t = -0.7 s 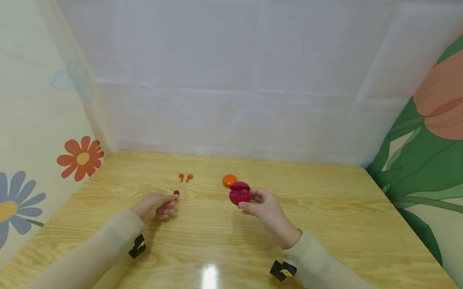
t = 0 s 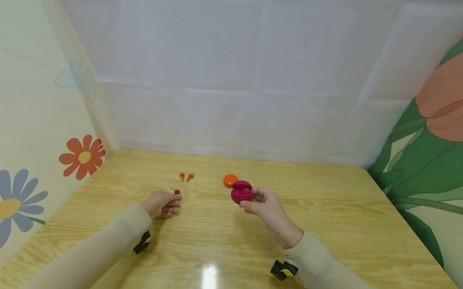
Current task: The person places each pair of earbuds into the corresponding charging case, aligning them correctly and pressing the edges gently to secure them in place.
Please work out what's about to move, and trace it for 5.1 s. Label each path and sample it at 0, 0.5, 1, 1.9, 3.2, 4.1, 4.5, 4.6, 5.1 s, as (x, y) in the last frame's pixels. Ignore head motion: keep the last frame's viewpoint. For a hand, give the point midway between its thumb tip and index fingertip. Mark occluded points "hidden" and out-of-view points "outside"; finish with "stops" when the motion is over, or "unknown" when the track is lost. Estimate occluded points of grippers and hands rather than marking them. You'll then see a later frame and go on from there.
magenta earbud: (177, 193) (178, 193) (178, 191) (185, 193) (205, 193) (214, 193) (219, 193) (220, 193) (224, 192)
left hand: (182, 200) (182, 199) (184, 198) (191, 201) (210, 201) (219, 201) (225, 202) (227, 202) (231, 200)

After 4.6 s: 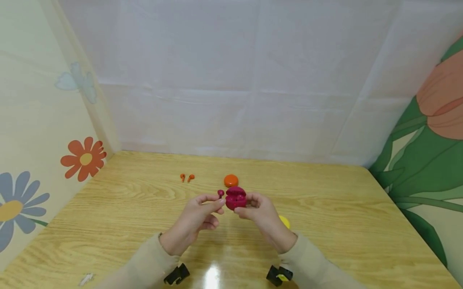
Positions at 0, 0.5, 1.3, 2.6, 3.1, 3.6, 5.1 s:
magenta charging case: (236, 198) (237, 199) (238, 197) (238, 197) (239, 198) (241, 199) (260, 198)
magenta earbud: (221, 193) (224, 192) (232, 191) (233, 196) (235, 195) hidden hidden
left hand: (227, 202) (231, 200) (240, 199) (233, 191) (235, 191) (239, 196) (258, 197)
right hand: (240, 205) (240, 206) (239, 206) (242, 205) (243, 204) (246, 202) (270, 199)

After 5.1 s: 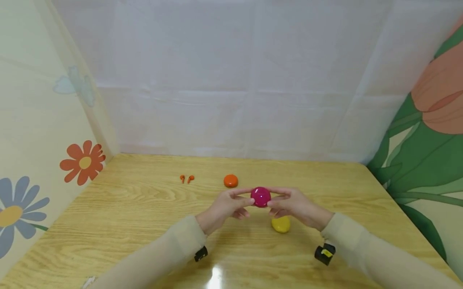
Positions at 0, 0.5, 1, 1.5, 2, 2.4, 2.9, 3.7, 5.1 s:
magenta charging case: (260, 197) (266, 196) (273, 193) (277, 193) (278, 194) (279, 197) (279, 198) (279, 202) (278, 203)
left hand: (258, 196) (265, 196) (272, 193) (277, 194) (278, 194) (279, 198) (280, 200) (279, 203) (267, 201)
right hand: (270, 198) (275, 196) (281, 194) (285, 195) (287, 196) (287, 199) (288, 200) (287, 202) (291, 201)

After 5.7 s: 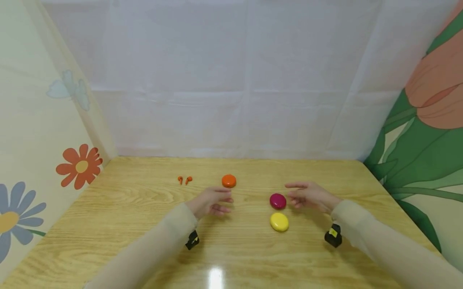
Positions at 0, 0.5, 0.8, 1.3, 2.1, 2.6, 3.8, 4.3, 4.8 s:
left hand: (235, 195) (223, 192) (219, 190) (216, 185) (218, 184) (223, 182) (227, 183) stops
right hand: (292, 191) (282, 189) (274, 187) (261, 185) (242, 189) (241, 184) (237, 181) stops

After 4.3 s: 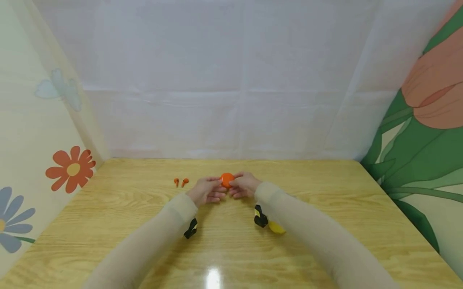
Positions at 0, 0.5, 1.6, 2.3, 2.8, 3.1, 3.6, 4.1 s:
orange charging case: (227, 180) (227, 180) (230, 181) (233, 182) (233, 182) (234, 183) stops
left hand: (225, 181) (225, 183) (227, 183) (229, 180) (234, 177) (236, 178) stops
right hand: (233, 182) (233, 182) (235, 187) (237, 186) (237, 187) (236, 188) (236, 190) (238, 191)

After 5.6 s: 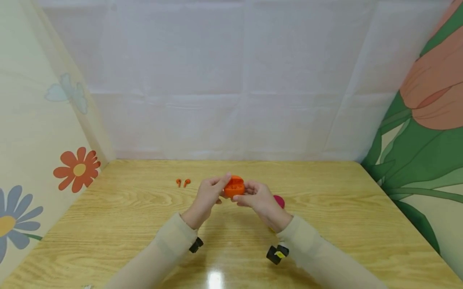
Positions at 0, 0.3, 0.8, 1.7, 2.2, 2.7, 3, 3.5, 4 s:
left hand: (235, 181) (227, 182) (205, 187) (183, 186) (178, 189) (180, 189) (182, 189) (185, 186) (185, 186)

